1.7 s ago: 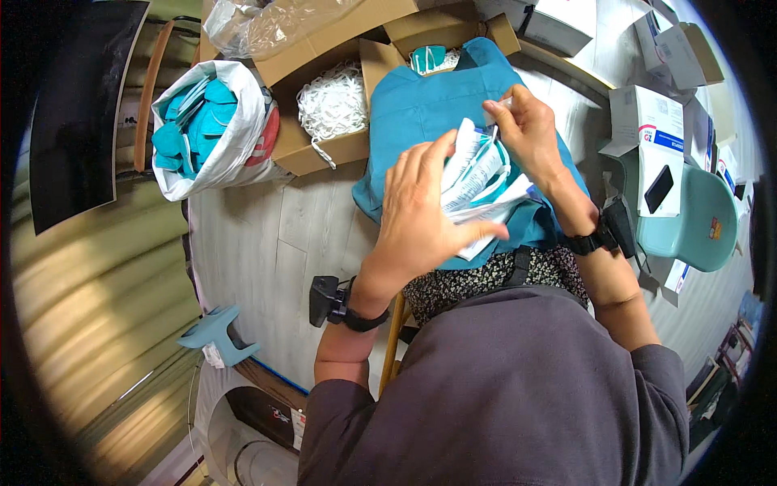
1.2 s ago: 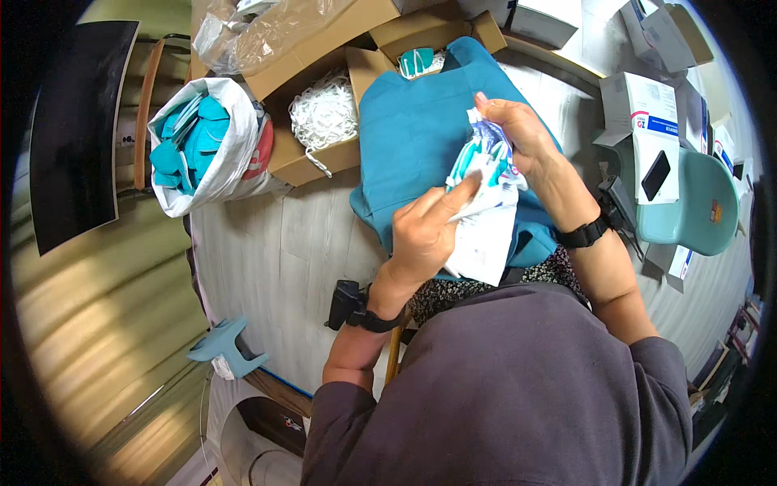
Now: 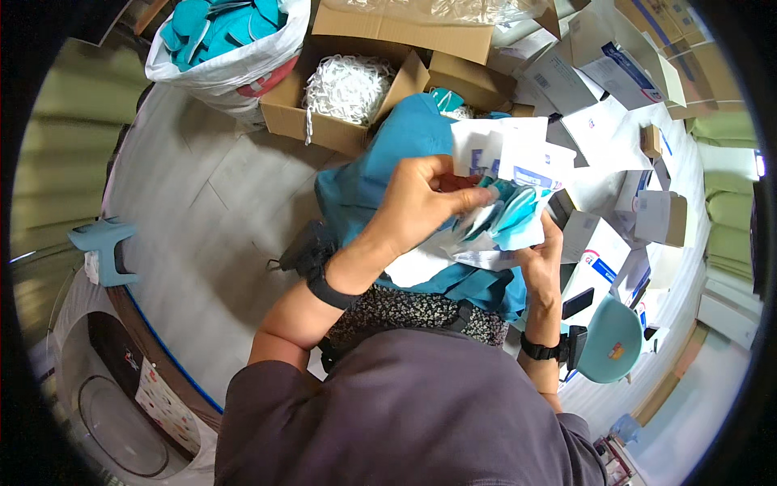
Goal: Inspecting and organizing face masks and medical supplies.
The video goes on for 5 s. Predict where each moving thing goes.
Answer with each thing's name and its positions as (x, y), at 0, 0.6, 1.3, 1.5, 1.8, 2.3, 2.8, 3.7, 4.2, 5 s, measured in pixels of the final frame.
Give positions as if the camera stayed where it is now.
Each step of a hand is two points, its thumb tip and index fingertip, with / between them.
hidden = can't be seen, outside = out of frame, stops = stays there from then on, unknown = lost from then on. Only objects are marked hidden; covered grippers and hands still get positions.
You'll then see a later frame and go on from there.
white printed mask wrappers: (504, 200) (545, 216) (522, 202) (509, 201) (534, 206) (569, 176) outside hidden hidden hidden
teal folded face mask: hidden (588, 209) (521, 185) (502, 176) (479, 198) (454, 188) (446, 180) (474, 185) (528, 192) (523, 175)
teal folded face mask: (488, 209) (377, 148) (439, 228) (426, 216) (422, 223) (395, 231) (385, 224) (455, 242) stops
left hand: (484, 194)/(478, 183) (335, 140)/(336, 137) (493, 193)/(490, 181) (476, 176)/(478, 174) (449, 174)/(446, 174) (431, 179)/(442, 182) (425, 173)/(440, 161) (458, 194)/(448, 188) (490, 199)/(488, 159) (493, 177)/(485, 171)
right hand: (511, 237)/(513, 204) (561, 247)/(565, 231) (524, 233)/(531, 210) (528, 229)/(531, 211) (557, 225)/(556, 219) (583, 180)/(576, 166) outside (495, 206)/(503, 185) (550, 205)/(558, 189) (554, 171)/(549, 168)

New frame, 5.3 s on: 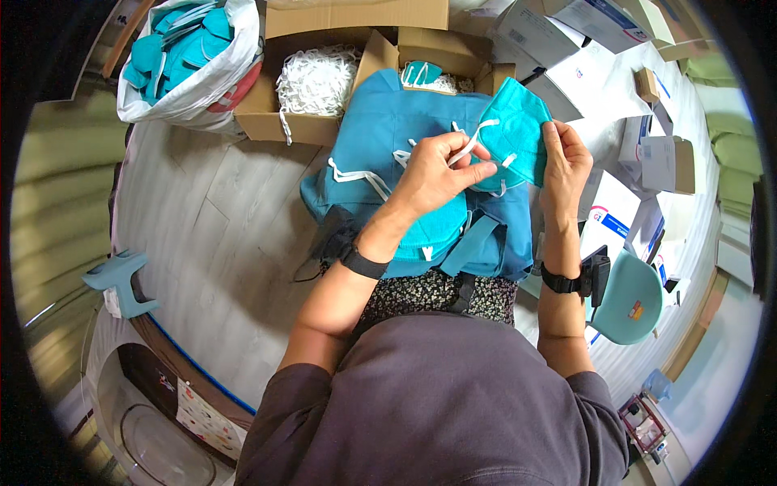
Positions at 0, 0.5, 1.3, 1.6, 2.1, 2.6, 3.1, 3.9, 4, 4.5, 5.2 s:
teal folded face mask: (516, 131) (509, 131) (523, 128) (481, 125) (554, 127) (549, 104) (543, 94) (567, 118) (545, 125) (507, 147) (517, 166)
left hand: (491, 173)/(480, 165) (488, 166)/(483, 163) (353, 269)/(369, 280) (439, 153)/(453, 176) (420, 110)/(455, 111) (510, 136)/(501, 129) (535, 151)/(523, 132) (401, 100)/(446, 155) (409, 87)/(468, 122) (498, 149)/(498, 179) (475, 197)/(456, 227)
right hand: (548, 124)/(539, 124) (540, 124)/(532, 125) (532, 117)/(526, 116) (518, 91)/(505, 99) (580, 129)/(576, 127) (586, 106)/(581, 103) (575, 95)/(573, 96) (573, 125)/(570, 131) (556, 131)/(554, 138) (515, 169)/(503, 118) (572, 140)/(576, 150)

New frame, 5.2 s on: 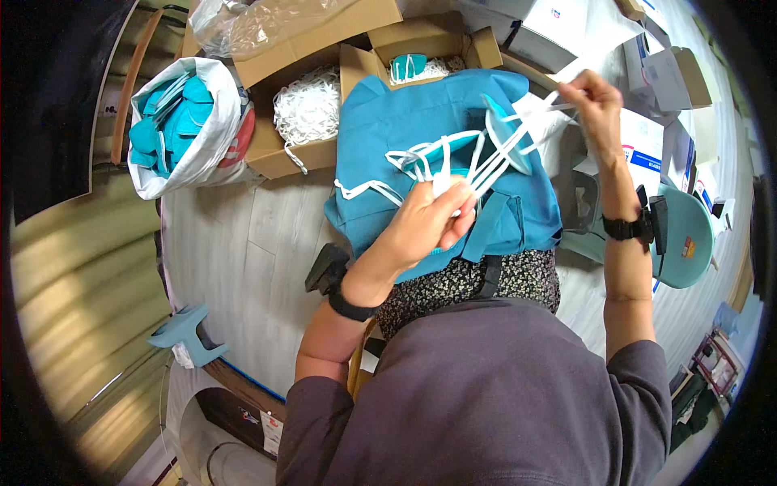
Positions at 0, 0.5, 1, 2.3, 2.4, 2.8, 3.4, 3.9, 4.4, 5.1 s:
teal folded face mask: (507, 134) (528, 206) (528, 211) (530, 206) (530, 206) (533, 218) (525, 203) (526, 219) (511, 190) (442, 124)
teal folded face mask: (435, 156) (435, 156) (435, 156) (456, 165) (456, 163) (457, 164) (470, 151) (483, 161) (505, 185) (448, 120)
left hand: (467, 181)/(458, 215) (479, 230)/(488, 230) (472, 178)/(494, 209) (480, 182)/(501, 218) (482, 182)/(501, 219) (488, 184)/(488, 223) (470, 182)/(466, 217) (468, 185)/(475, 213) (443, 92)/(481, 93) (411, 9)/(418, 9)
right hand: (562, 86)/(570, 95) (502, 165)/(474, 136) (481, 173)/(488, 168) (497, 162)/(493, 144) (499, 162)/(491, 143) (487, 194)/(486, 179) (510, 98)/(524, 100) (503, 102)/(506, 106) (532, 95)/(518, 113) (442, 62)/(433, 66)

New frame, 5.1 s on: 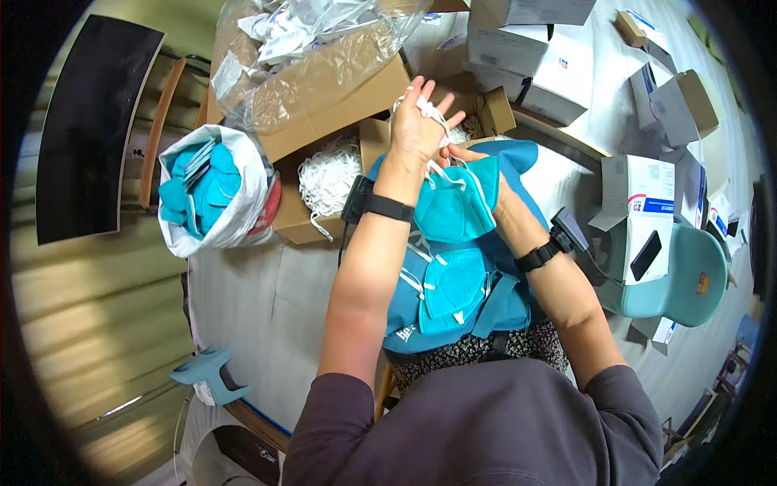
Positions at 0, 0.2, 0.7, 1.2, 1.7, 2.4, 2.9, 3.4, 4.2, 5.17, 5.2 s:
teal folded face mask: (455, 204) (457, 184) (454, 180) (340, 220) (354, 242) (355, 245) (337, 275) (359, 262) (363, 253) (351, 256) (349, 258)
teal folded face mask: (461, 198) (464, 179) (457, 178) (345, 219) (363, 239) (364, 244) (365, 253) (366, 262) (368, 256) hidden hidden
teal folded face mask: (454, 284) (454, 284) (454, 284) (456, 282) (482, 282) (514, 271) (532, 269) (492, 274) (491, 243) (427, 250) (425, 252)
left hand: (420, 89)/(427, 85) (415, 73)/(427, 101) (410, 71)/(384, 55) (316, 182)/(328, 154) (441, 261)/(446, 243) (446, 281)/(444, 285) (382, 269)/(400, 292) (448, 254)/(445, 278) (434, 224)/(427, 246) (426, 230)/(436, 239) (418, 225)/(430, 235)
right hand: (453, 144)/(444, 149) (461, 131)/(451, 132) (463, 130)/(446, 138) (460, 266)/(463, 249) (466, 237)/(468, 235) (500, 219)/(500, 218) (535, 213)/(534, 210) (463, 250)/(471, 249) (536, 191)/(543, 199) (451, 200)/(455, 195) (455, 186)/(458, 183)

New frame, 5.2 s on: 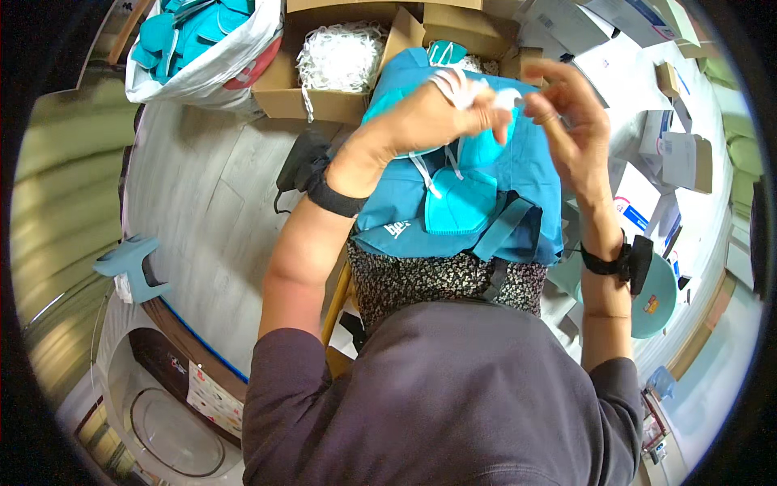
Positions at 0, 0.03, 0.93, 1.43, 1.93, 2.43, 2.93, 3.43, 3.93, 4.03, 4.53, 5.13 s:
teal folded face mask: (388, 112) (387, 113) (383, 105) (391, 110) (405, 109) (407, 108) (406, 107) (404, 107) (415, 146) (409, 125) (403, 123) (423, 124)
teal folded face mask: (486, 136) (484, 136) (395, 100) (400, 102) (411, 106) (412, 105) (410, 106) (408, 105) (419, 142) (411, 123) (405, 123) (424, 122)
teal folded face mask: (460, 202) (460, 202) (530, 179) (546, 163) (544, 168) (527, 159) (522, 164) (519, 148) (471, 84) (444, 53) (443, 58) (451, 74)
left hand: (510, 109)/(494, 131) (504, 100)/(491, 123) (502, 144)/(502, 131) (507, 182)/(486, 173) (481, 119)/(484, 147) (497, 163)/(487, 184) (474, 165)/(468, 184) (466, 161)/(478, 176) (436, 74)/(449, 103) (391, 46)/(416, 73) (378, 54)/(403, 79) (378, 74)/(404, 86)
right hand: (533, 97)/(534, 96) (542, 87)/(541, 87) (540, 134)/(539, 141) (556, 113)/(547, 120) (560, 141)/(564, 122) (520, 169)/(516, 166) (577, 146)/(577, 146) (494, 206)/(492, 198) (477, 233)/(466, 218) (481, 190)/(482, 174) (452, 139)/(453, 121) (476, 114)/(471, 103)

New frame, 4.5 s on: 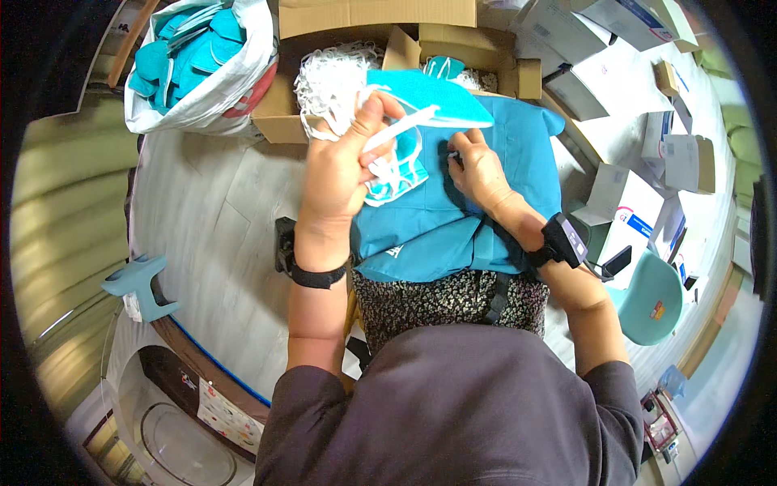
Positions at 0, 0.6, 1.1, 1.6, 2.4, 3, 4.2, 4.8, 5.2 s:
teal folded face mask: (398, 164) (420, 159) (393, 131) (394, 138) (379, 139) (389, 126) (385, 141) (385, 138) (378, 139)
teal folded face mask: (401, 164) (421, 156) (398, 129) (397, 136) (383, 136) (394, 124) (390, 139) (388, 136) (381, 137)
teal folded face mask: (435, 100) (443, 110) (467, 127) (506, 144) (448, 139) (427, 156) (453, 164) (440, 133) (439, 163)
left hand: (370, 94)/(397, 117) (373, 109)/(399, 121) (392, 121)/(417, 134) (456, 154)/(451, 138) (449, 159)/(431, 173) (453, 168)/(442, 158) (447, 178)/(438, 181) (430, 168)/(419, 165) (405, 178)/(397, 171)
right hand: (453, 163)/(453, 144) (475, 136)/(471, 126) (476, 140)/(479, 93) (531, 132)/(525, 126) (518, 130)/(521, 130) (491, 147)/(492, 142) (475, 151)/(484, 148) (444, 184)/(443, 175) (511, 155)/(511, 150)

